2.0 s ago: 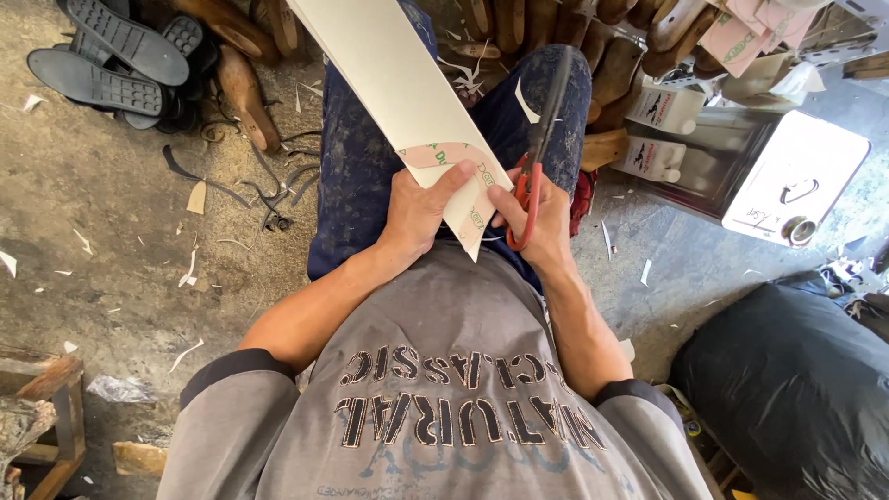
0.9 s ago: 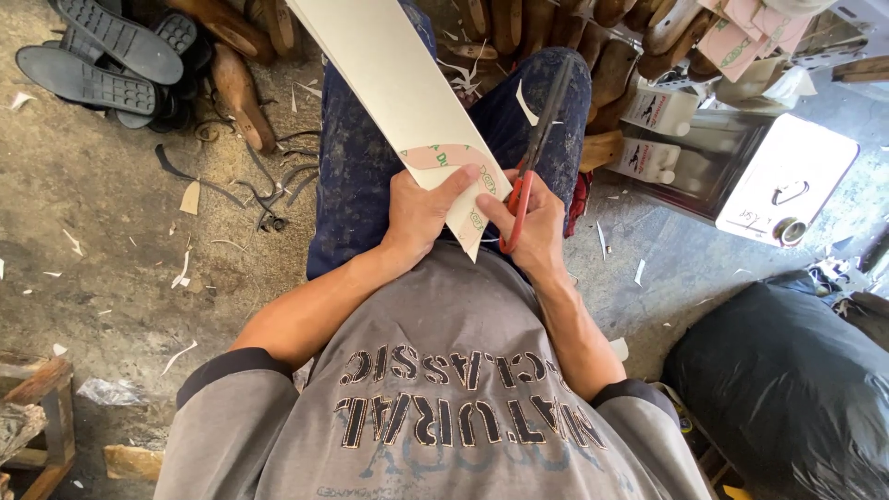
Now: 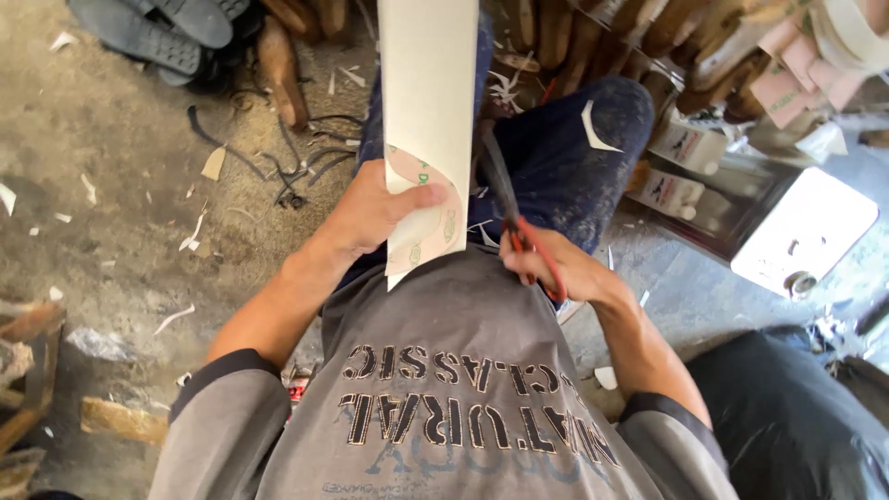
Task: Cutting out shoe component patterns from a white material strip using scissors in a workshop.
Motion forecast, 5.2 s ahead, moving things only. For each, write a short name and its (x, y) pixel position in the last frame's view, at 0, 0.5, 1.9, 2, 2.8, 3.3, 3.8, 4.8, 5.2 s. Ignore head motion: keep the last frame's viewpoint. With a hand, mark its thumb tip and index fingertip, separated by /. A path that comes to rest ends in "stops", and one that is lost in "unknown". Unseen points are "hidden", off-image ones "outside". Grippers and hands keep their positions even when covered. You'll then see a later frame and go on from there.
red-handled scissors: (513, 222) (473, 241) (460, 233) (461, 238) (475, 239) (483, 247) (465, 250) (606, 207) (605, 201)
long white material strip: (428, 97) (430, 100) (473, 115) (472, 117) (522, 113) (532, 133) (502, 130) (523, 73) (523, 73)
pink curved template with white backing piece: (433, 215) (410, 226) (427, 246) (426, 247) (437, 255) (448, 266) (427, 280) (499, 243) (497, 238)
left hand: (448, 193)/(438, 180) (426, 210)/(416, 202) (447, 238)/(441, 231) (444, 241)/(439, 235) (456, 251)/(449, 245) (467, 272)/(471, 264) (450, 280)/(454, 276) (515, 242)/(515, 237) (498, 230)/(503, 225)
right hand: (499, 258)/(510, 268) (479, 287)/(491, 282) (457, 272)/(481, 272) (464, 274)/(485, 276) (480, 278)/(519, 289) (479, 283)/(507, 293) (471, 281)/(494, 291) (575, 226)/(598, 237) (561, 226)/(572, 219)

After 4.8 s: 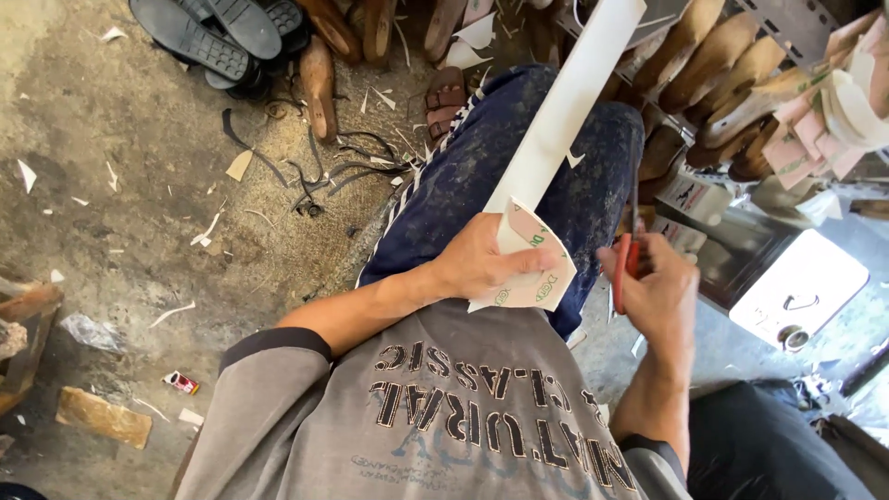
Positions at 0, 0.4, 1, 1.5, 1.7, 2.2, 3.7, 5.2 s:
red-handled scissors: (632, 239) (636, 232) (679, 254) (670, 254) (667, 262) (650, 281) (659, 230) (695, 262)
pink curved template with white backing piece: (535, 261) (536, 256) (606, 253) (601, 264) (598, 272) (572, 277) (584, 184) (570, 226)
left hand: (552, 261)/(550, 257) (541, 247)/(540, 245) (611, 261)/(623, 244) (608, 270)/(613, 249) (598, 284)/(604, 263) (567, 288)/(581, 271) (592, 169)/(591, 155) (554, 228)/(571, 221)
right hand: (601, 254)/(622, 266) (591, 252)/(602, 246) (618, 270)/(647, 261) (615, 273)/(640, 252) (615, 288)/(625, 262) (631, 296)/(603, 299) (584, 234)/(597, 226) (615, 254)/(640, 237)

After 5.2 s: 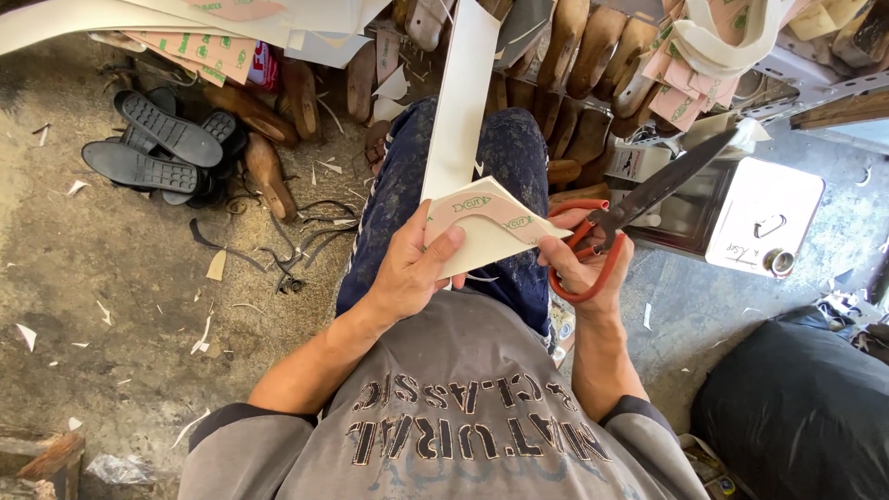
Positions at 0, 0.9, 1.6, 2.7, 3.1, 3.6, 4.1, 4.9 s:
red-handled scissors: (611, 219) (600, 212) (596, 206) (534, 222) (491, 244) (494, 251) (499, 252) (504, 263)
pink curved template with white backing piece: (486, 222) (492, 220) (491, 217) (435, 121) (450, 128) (453, 133) (473, 145) (490, 175)
left hand: (460, 227)/(476, 217) (454, 227)/(481, 221) (461, 231)/(474, 234) (441, 183)/(432, 169) (452, 187)/(442, 173) (451, 192)/(445, 179) (464, 202)/(462, 195) (466, 223)/(469, 188)
right hand: (541, 235)/(559, 213) (542, 234)/(554, 217) (542, 231)/(558, 214) (499, 263)/(498, 270) (467, 286)/(466, 259) (466, 285)/(471, 278) (472, 285)/(473, 276) (496, 298)/(513, 304)

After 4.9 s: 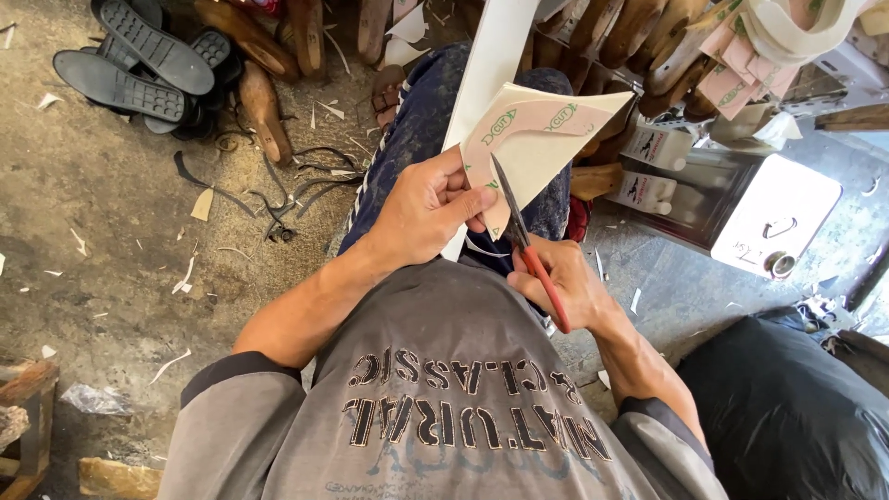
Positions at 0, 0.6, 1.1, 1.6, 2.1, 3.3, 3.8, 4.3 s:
red-handled scissors: (524, 240) (542, 234) (595, 178) (545, 173) (546, 171) (489, 217) (490, 220) (504, 212)
pink curved template with white backing piece: (528, 143) (465, 106) (511, 200) (459, 175) (459, 179) (406, 112) (407, 111) (434, 138)
left hand: (494, 195)/(501, 155) (431, 143)/(426, 80) (405, 181)/(481, 172) (483, 178)/(484, 161) (492, 191)/(476, 163) (418, 100)/(387, 69) (424, 98)/(402, 73) (459, 126)/(442, 113)
right hand: (511, 277)/(528, 286) (534, 276)/(533, 273) (513, 220)/(526, 217) (477, 195)/(494, 194) (485, 209)/(496, 200) (461, 253)/(458, 223) (463, 247)/(466, 252) (467, 236)/(472, 237)

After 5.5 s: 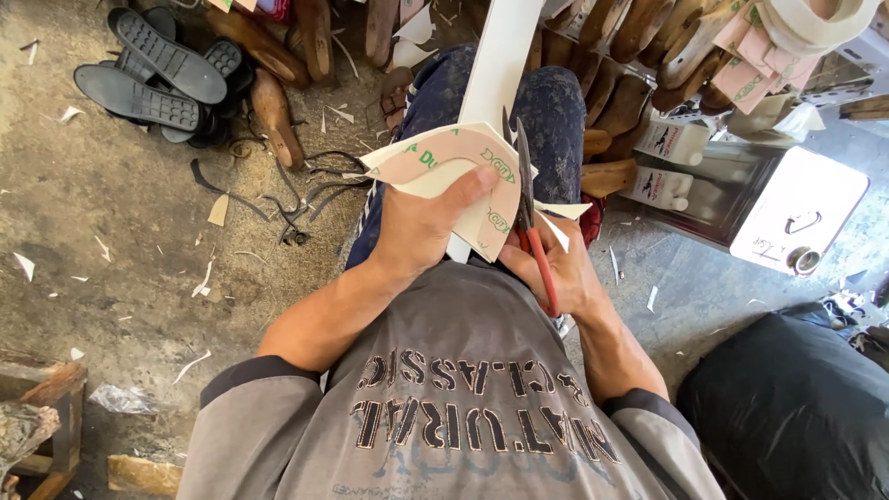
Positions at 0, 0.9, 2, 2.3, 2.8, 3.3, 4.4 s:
red-handled scissors: (526, 219) (528, 230) (555, 223) (552, 231) (515, 277) (511, 289) (615, 188)
pink curved template with white backing piece: (461, 174) (473, 209) (472, 230) (482, 258) (470, 295) (468, 306) (519, 178)
left hand: (494, 186)/(478, 149) (510, 224)/(492, 207) (500, 259)/(486, 231) (512, 284)/(497, 258) (497, 323)/(487, 294) (500, 339)/(489, 312) (475, 183)/(472, 157)
right hand: (493, 254)/(510, 267) (504, 258)/(526, 267) (521, 262)/(527, 256) (520, 270)/(515, 251) (509, 316)/(525, 296) (517, 319)/(522, 314) (545, 209)/(554, 202)

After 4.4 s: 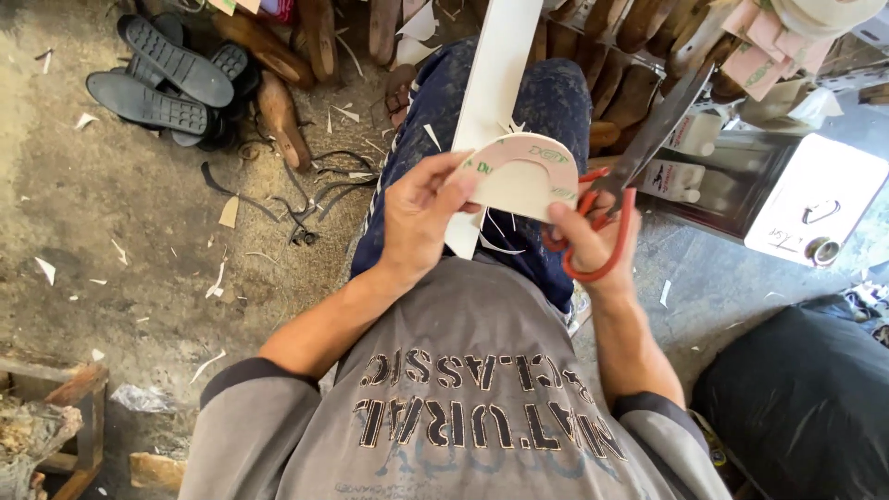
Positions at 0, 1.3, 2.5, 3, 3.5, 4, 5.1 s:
red-handled scissors: (618, 181) (506, 223) (514, 229) (516, 232) (517, 229) (510, 226) (457, 224)
pink curved template with white backing piece: (520, 174) (477, 85) (504, 133) (519, 156) (509, 157) (503, 153) (417, 166)
left hand: (474, 180)/(471, 154) (475, 157)/(447, 125) (471, 178)/(465, 164) (485, 197)/(479, 188) (481, 199)/(471, 194) (461, 180)/(454, 170) (393, 186)/(386, 179)
right hand: (547, 204)/(557, 196) (487, 261)/(488, 249) (504, 262)/(519, 267) (496, 260)/(522, 263) (507, 258)/(529, 257) (503, 257)/(525, 255) (461, 249)/(479, 248)

